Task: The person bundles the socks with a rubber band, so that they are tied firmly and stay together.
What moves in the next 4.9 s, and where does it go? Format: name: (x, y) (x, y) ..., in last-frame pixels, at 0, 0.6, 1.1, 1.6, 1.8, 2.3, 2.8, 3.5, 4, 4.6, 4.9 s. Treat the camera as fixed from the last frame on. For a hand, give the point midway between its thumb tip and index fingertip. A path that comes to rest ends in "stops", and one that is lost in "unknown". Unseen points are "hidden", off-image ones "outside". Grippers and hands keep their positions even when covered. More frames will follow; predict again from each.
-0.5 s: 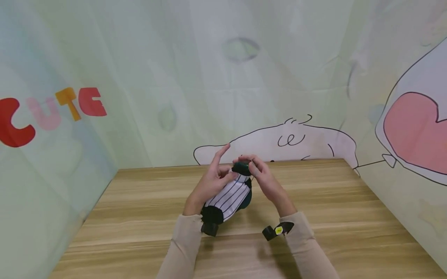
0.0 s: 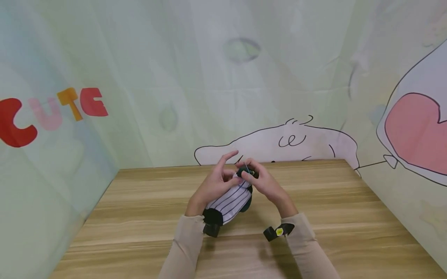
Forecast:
bundle of striped white and dark green socks: (231, 199) (230, 202) (231, 202) (232, 202) (232, 202) (233, 199) (234, 202) (235, 199) (237, 195) stops
blue rubber band: (247, 168) (245, 176) (239, 178) (239, 180) (240, 180) (243, 183) (244, 188) (245, 181) (249, 178) (256, 175) (256, 177)
left hand: (231, 165) (237, 175) (233, 181) (233, 182) (230, 181) (228, 180) (231, 181) (232, 176) (232, 177) (221, 185) (218, 187)
right hand: (230, 169) (227, 175) (227, 179) (230, 179) (233, 177) (240, 171) (242, 168) (239, 171) (244, 168) (251, 165) (250, 167)

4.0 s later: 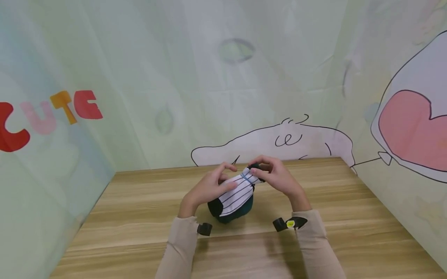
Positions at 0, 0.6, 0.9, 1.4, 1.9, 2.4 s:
blue rubber band: (247, 178) (253, 175) (253, 177) (252, 182) (250, 190) (251, 194)
left hand: (229, 177) (219, 186) (215, 187) (212, 182) (210, 186) (212, 189)
right hand: (241, 168) (248, 165) (247, 167) (246, 172) (242, 180) (243, 186)

